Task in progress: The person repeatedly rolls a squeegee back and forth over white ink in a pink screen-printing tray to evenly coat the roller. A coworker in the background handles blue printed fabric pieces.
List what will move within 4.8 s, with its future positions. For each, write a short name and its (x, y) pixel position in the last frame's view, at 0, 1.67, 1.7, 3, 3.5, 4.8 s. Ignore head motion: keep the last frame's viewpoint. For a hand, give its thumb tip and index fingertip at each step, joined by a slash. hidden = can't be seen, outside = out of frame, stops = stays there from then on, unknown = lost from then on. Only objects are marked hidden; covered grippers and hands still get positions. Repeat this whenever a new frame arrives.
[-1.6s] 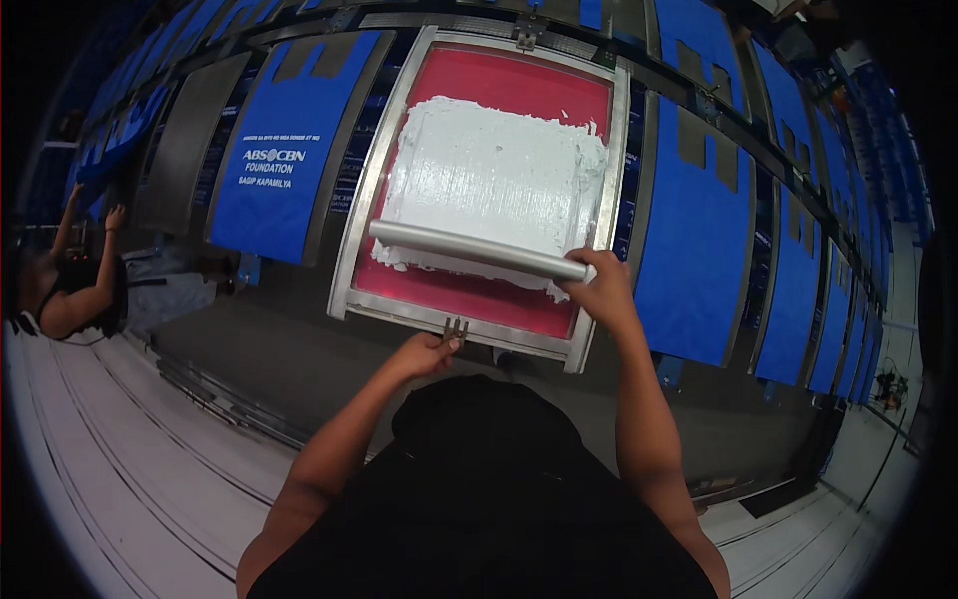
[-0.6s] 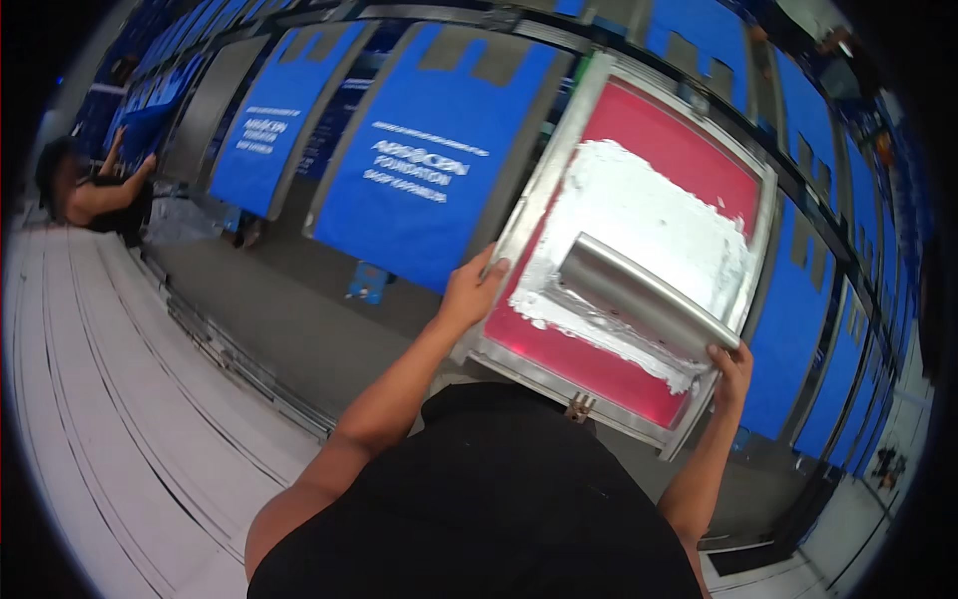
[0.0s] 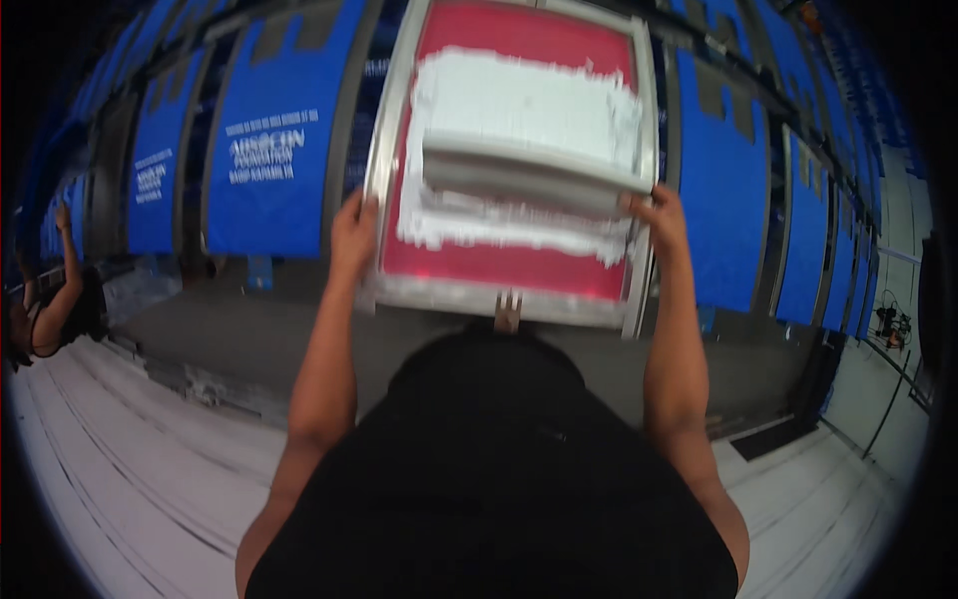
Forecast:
pink screen-printing frame with aluminum border: (518, 153) (524, 133) stops
metal-handled squeegee: (533, 174) (518, 214) (518, 225) (514, 200) (521, 149) (515, 49)
left hand: (374, 196)/(370, 187) (432, 224)/(443, 194) (434, 233)/(444, 204) (438, 192)/(440, 172) (451, 150)/(448, 128) (455, 113)/(440, 97)
right hand: (626, 204)/(630, 188) (607, 233)/(595, 212) (607, 244)/(595, 221) (603, 214)/(586, 193) (607, 177)/(593, 156) (622, 81)/(598, 63)

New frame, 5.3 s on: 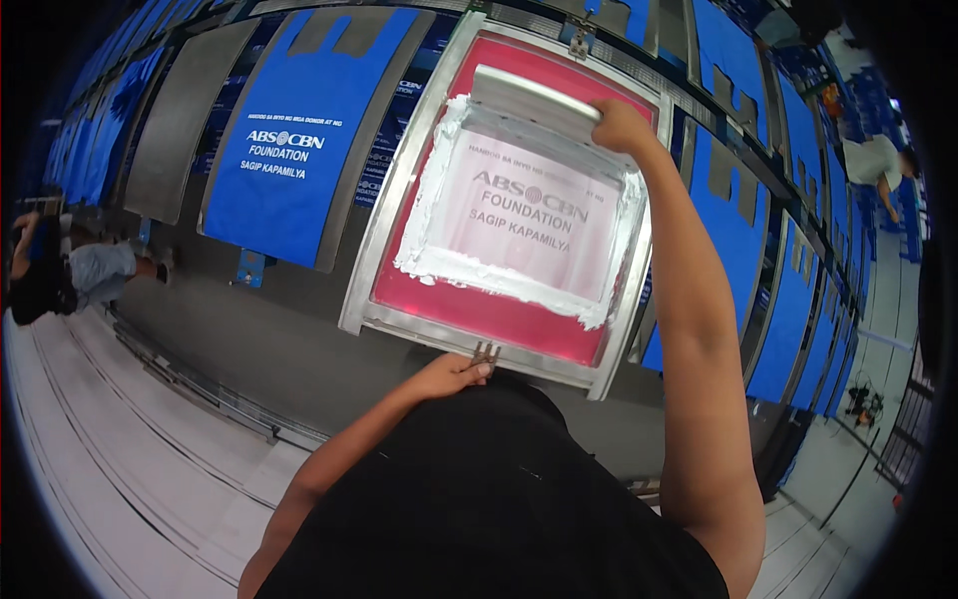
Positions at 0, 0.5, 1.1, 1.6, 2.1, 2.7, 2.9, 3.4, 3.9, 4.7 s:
pink screen-printing frame with aluminum border: (521, 199) (530, 197) (534, 204) (680, 291) (647, 280) (529, 207) (524, 204) (526, 200) stops
metal-handled squeegee: (536, 102) (511, 313) (520, 245) (683, 375) (642, 353) (535, 244) (532, 232) (532, 238) (514, 294) (500, 311)
left hand: (489, 369)/(480, 385) (493, 359)/(480, 382) (366, 226)/(352, 219) (544, 316)/(533, 286) (498, 288)/(491, 263) (370, 225)/(370, 216) (370, 214)/(372, 207) (376, 216)/(375, 205) (441, 268)/(449, 253) (428, 302)/(442, 278)
right hand: (603, 135)/(587, 110) (552, 337)/(544, 309) (600, 279)/(603, 264) (742, 429)/(751, 406) (702, 414)/(715, 392) (620, 283)/(624, 264) (619, 271)/(623, 252) (617, 277)/(619, 256) (596, 326)/(589, 309) (579, 338)/(571, 314)

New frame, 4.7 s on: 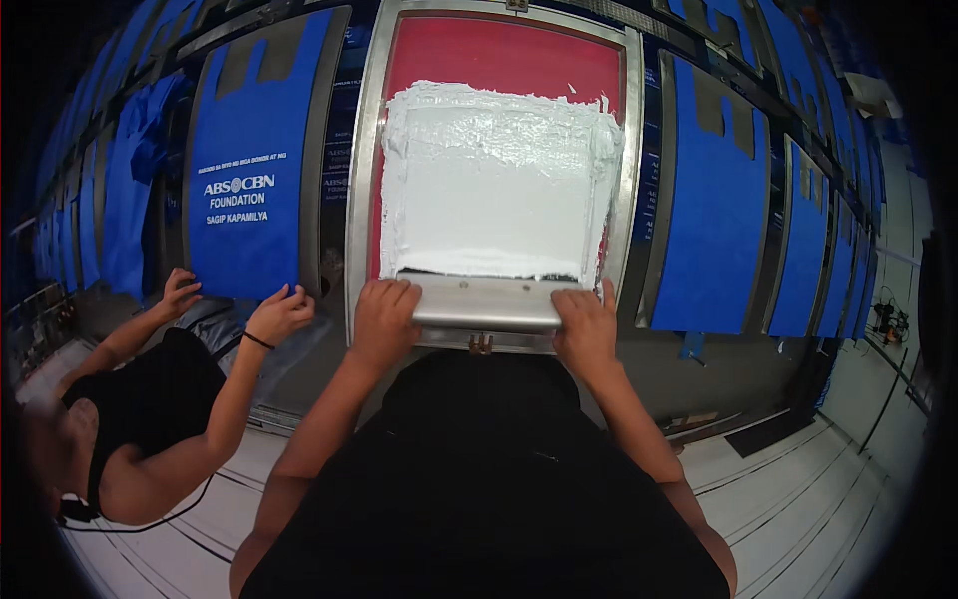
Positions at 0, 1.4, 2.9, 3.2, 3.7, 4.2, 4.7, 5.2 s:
pink screen-printing frame with aluminum border: (500, 174) (500, 174) (490, 171) (501, 179) (588, 198) (704, 227) (698, 227) (699, 219)
metal-handled squeegee: (485, 304) (503, 144) (487, 285) (497, 244) (601, 262) (718, 272) (711, 260) (704, 298)
left hand: (413, 308)/(419, 285) (430, 147)/(428, 127) (475, 342)/(470, 356) (392, 292)/(379, 288) (413, 267)/(403, 249) (619, 279)/(601, 260) (620, 262)/(598, 247) (674, 314)/(668, 282)
right hand: (572, 314)/(560, 292) (591, 168)/(576, 145) (557, 307)/(559, 275) (579, 264)/(587, 245) (678, 282)/(676, 261) (763, 291)/(761, 274) (757, 281)/(755, 267) (754, 314)/(754, 295)

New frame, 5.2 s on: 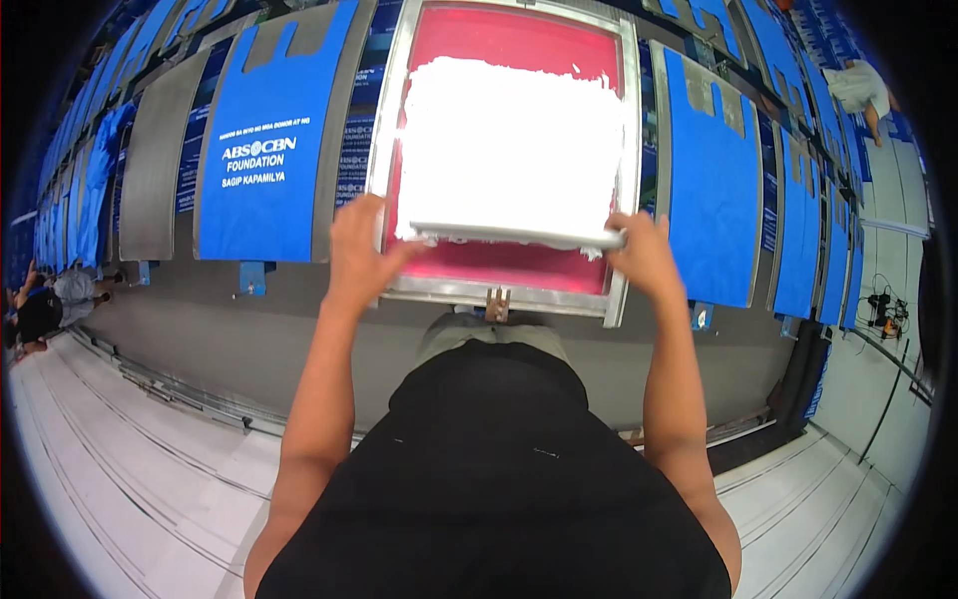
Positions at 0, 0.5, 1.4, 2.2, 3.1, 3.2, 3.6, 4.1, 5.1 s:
metal-handled squeegee: (515, 235) (521, 109) (511, 181) (512, 166) (517, 118) (518, 110) (518, 160) (508, 60) (511, 243)
left hand: (414, 237)/(392, 197) (446, 125)/(459, 96) (442, 187)/(450, 173) (437, 171)/(446, 151) (450, 124)/(451, 116) (457, 124)/(455, 109) (446, 161)/(454, 148) (460, 201)/(440, 196) (504, 313)/(495, 340)
right hand: (610, 253)/(607, 226) (592, 138)/(585, 127) (581, 209)/(572, 188) (588, 185)/(575, 170) (584, 150)/(573, 132) (591, 145)/(577, 126) (585, 182)/(574, 169) (599, 82)/(577, 71) (561, 263)/(554, 232)

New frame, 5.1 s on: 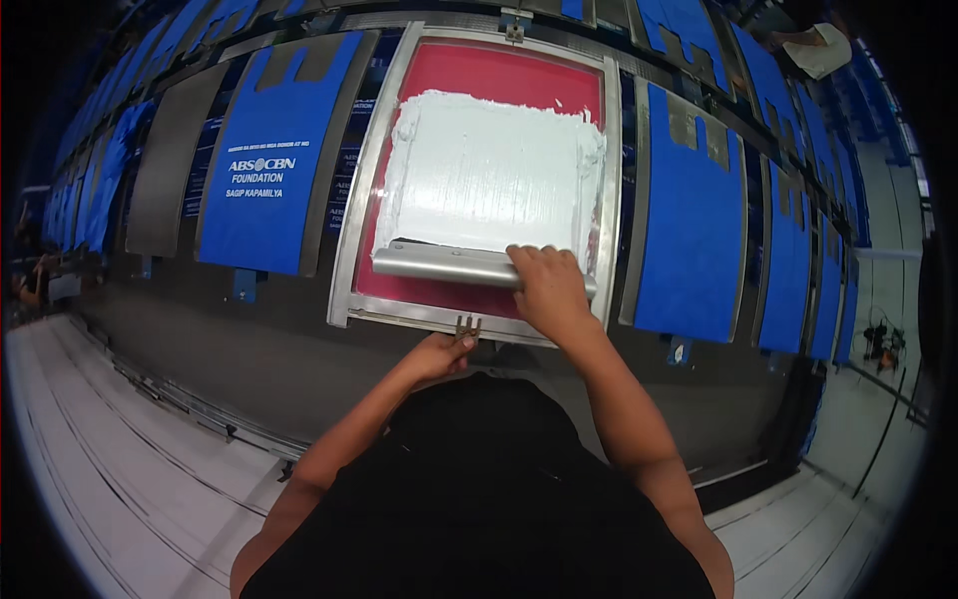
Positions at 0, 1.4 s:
pink screen-printing frame with aluminum border: (489, 180) (679, 237)
metal-handled squeegee: (479, 268) (696, 268)
left hand: (474, 337)/(465, 364) (595, 269)/(578, 255)
right hand: (527, 289)/(521, 259) (746, 285)/(743, 272)

